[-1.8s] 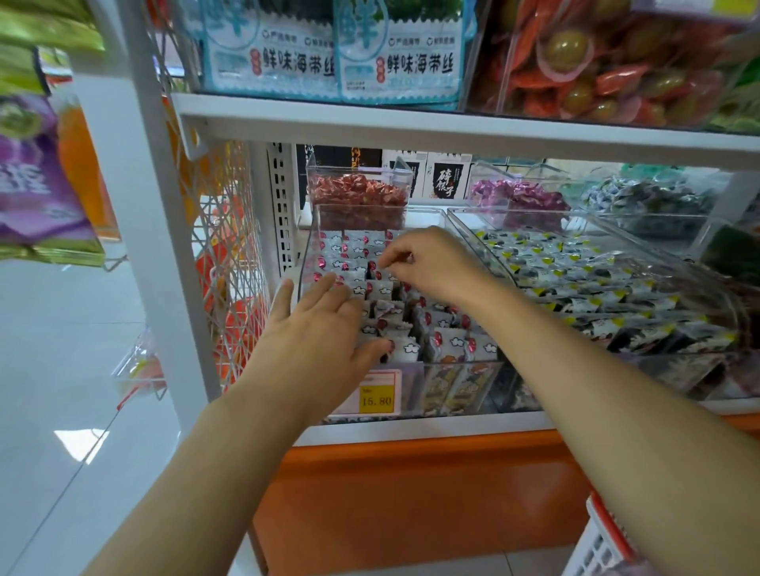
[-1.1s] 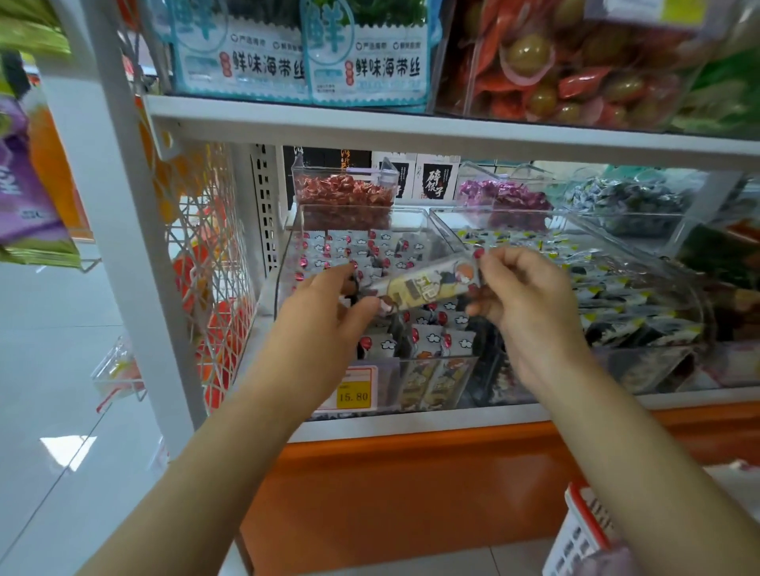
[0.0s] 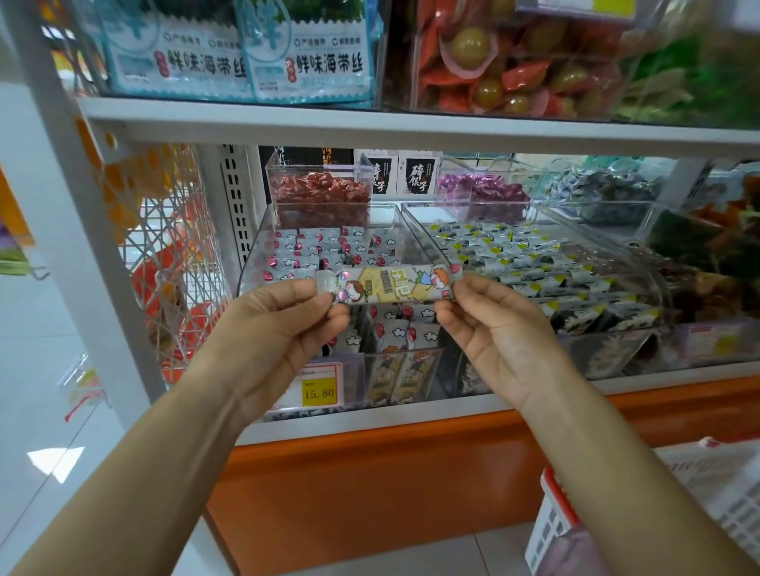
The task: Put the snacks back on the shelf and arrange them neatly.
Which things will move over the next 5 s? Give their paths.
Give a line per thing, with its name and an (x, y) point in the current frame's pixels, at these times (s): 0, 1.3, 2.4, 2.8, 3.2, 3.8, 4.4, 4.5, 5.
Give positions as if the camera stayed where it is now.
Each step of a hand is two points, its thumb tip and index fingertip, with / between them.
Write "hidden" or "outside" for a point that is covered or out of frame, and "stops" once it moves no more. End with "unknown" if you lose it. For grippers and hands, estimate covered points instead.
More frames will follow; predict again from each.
small cartoon snack bar packet: (389, 284) (397, 329) (396, 344) (371, 298) (417, 262) (361, 263) (327, 276) (327, 274) hidden
left hand: (329, 297)/(333, 294) (374, 314)/(364, 308) (361, 332)/(373, 306) (329, 272)/(337, 277) (348, 290)/(345, 265) (352, 308)/(333, 307) (340, 304)/(314, 277) (337, 301)/(308, 278) (325, 295)/(309, 273)
right hand: (448, 290)/(445, 279) (416, 292)/(415, 306) (428, 325)/(422, 334) (401, 302)/(405, 269) (441, 257)/(454, 246) (361, 243)/(370, 232) (350, 261)/(323, 265) (353, 247)/(332, 249) (331, 252)/(333, 259)

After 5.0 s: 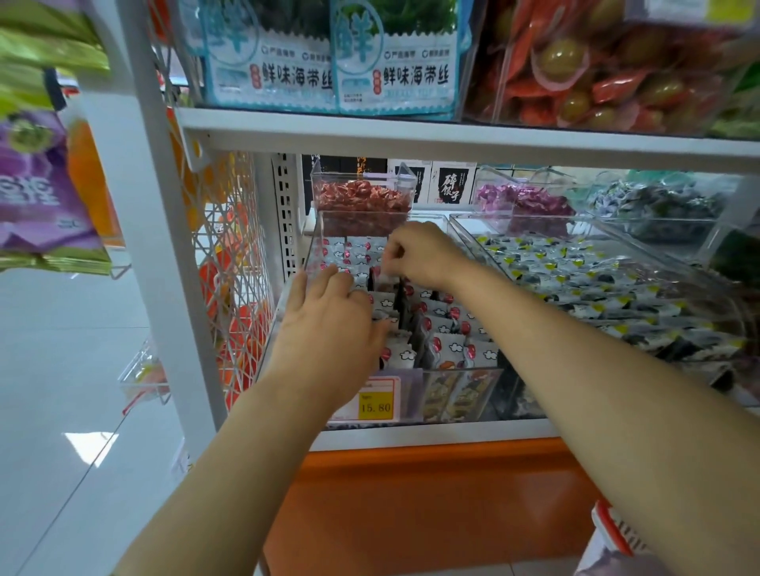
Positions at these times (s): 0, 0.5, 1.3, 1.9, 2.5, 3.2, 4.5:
small cartoon snack bar packet: (385, 274) (459, 289) (472, 307) (454, 303) (475, 313) (487, 327) (455, 307)
left hand: (385, 306)/(366, 283) (396, 283)/(376, 255) (401, 274)/(415, 312) (371, 270)/(381, 311) (405, 279)/(419, 297) (443, 318)/(457, 283) (412, 286)/(422, 279)
right hand: (384, 262)/(385, 269) (513, 266)/(510, 278) (524, 306)/(518, 307) (514, 305)/(504, 308) (523, 295)/(514, 303) (514, 302)/(513, 315) (494, 315)/(476, 294)

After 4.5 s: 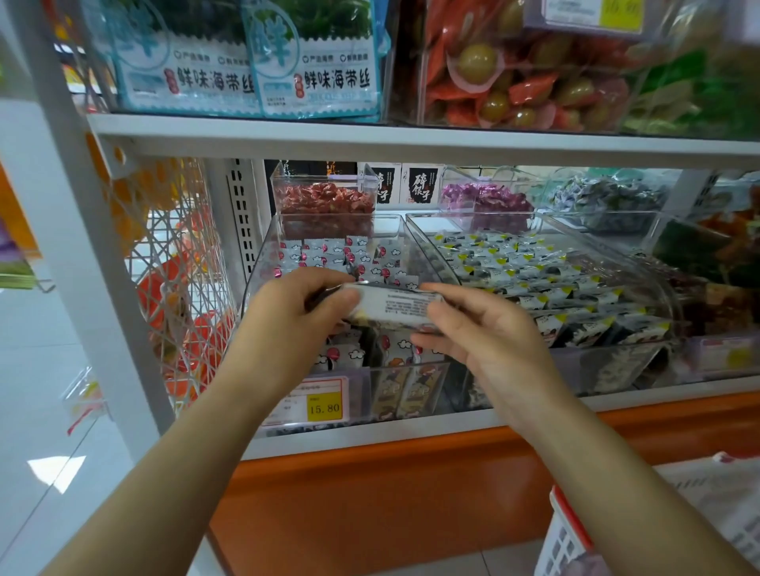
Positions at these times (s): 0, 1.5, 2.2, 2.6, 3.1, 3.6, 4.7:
small cartoon snack bar packet: (389, 305) (327, 281) hidden hidden hidden hidden hidden
small cartoon snack bar packet: hidden hidden (343, 258) (401, 271) (391, 286) (405, 289) (395, 338)
left hand: (352, 287)/(364, 279) (339, 308)/(314, 274) (333, 301)/(314, 269) (333, 279)/(323, 243) (324, 278)/(337, 288) (350, 276)/(355, 293) (376, 305)/(370, 338)
right hand: (430, 311)/(416, 291) (335, 268)/(341, 266) (348, 232)/(351, 251) (449, 250)/(445, 252) (449, 281)/(444, 286) (461, 281)/(460, 281) (413, 302)/(410, 315)

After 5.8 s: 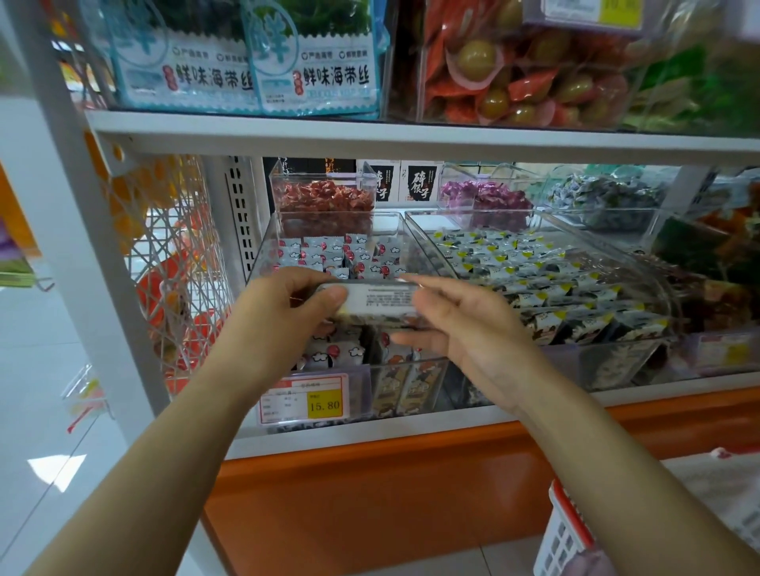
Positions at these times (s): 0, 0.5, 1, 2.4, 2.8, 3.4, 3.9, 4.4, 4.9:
small cartoon snack bar packet: (374, 302) (429, 255) (419, 252) (334, 269) hidden hidden hidden hidden hidden
small cartoon snack bar packet: hidden hidden hidden hidden (336, 261) (392, 268) (417, 264) (415, 285) (423, 302)
left hand: (340, 284)/(353, 286) (341, 272)/(337, 270) (350, 280)/(338, 297) (339, 303)/(322, 293) (340, 304)/(320, 298) (347, 266)/(352, 279) (355, 256)/(356, 263) (371, 283)/(368, 279) (397, 304)/(403, 281)
right hand: (415, 303)/(395, 281) (436, 248)/(456, 232) (425, 241)/(447, 228) (338, 262)/(325, 259) (328, 253)/(329, 253) (443, 249)/(439, 256) (477, 265)/(467, 264) (455, 275)/(459, 260) (452, 270)/(464, 292)

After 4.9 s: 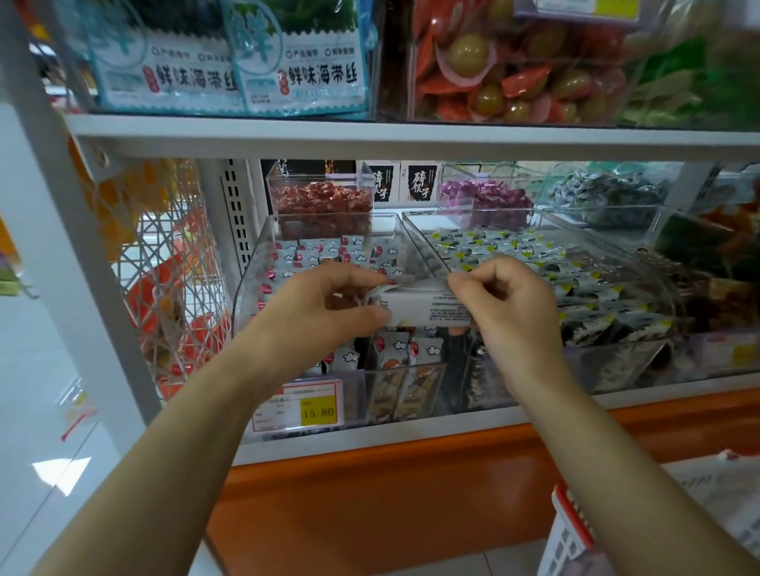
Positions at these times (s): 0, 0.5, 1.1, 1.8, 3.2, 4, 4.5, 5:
small cartoon snack bar packet: (418, 305) (403, 328) (409, 304) (431, 256) (332, 267) hidden hidden hidden
small cartoon snack bar packet: hidden hidden hidden hidden hidden (347, 223) (405, 285) (395, 279)
left hand: (391, 309)/(396, 285) (384, 305)/(369, 324) (380, 297)/(387, 266) (354, 278)/(346, 260) (339, 301)/(322, 266) (306, 285)/(318, 259) (342, 274)/(357, 287) (337, 283)/(348, 278)
right hand: (447, 273)/(460, 294) (427, 288)/(429, 294) (452, 274)/(443, 294) (436, 239)/(465, 236) (330, 266)/(328, 264) (378, 191)/(374, 197) (463, 266)/(457, 267) (458, 281)/(454, 272)

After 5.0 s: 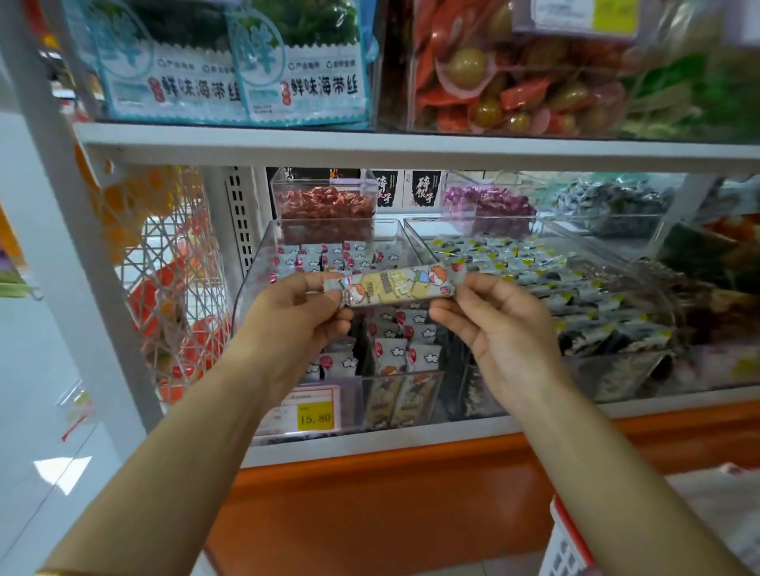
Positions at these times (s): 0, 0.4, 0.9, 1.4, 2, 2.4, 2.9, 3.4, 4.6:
small cartoon snack bar packet: (394, 286) (408, 288) (405, 298) (419, 321) (403, 323) (408, 318) (389, 284) (376, 224) (346, 250)
left hand: (337, 290)/(347, 285) (352, 300)/(369, 282) (356, 291)/(366, 278) (388, 312)/(380, 305) (377, 305)/(369, 315) (373, 306)/(381, 281) (335, 259)/(340, 259) (360, 268)/(337, 276) (341, 291)/(330, 266)
right hand: (457, 289)/(452, 280) (477, 273)/(468, 275) (438, 292)/(436, 264) (441, 283)/(441, 299) (434, 285)/(430, 298) (446, 295)/(439, 311) (410, 275)/(410, 267) (384, 212)/(395, 220) (339, 229)/(334, 231)

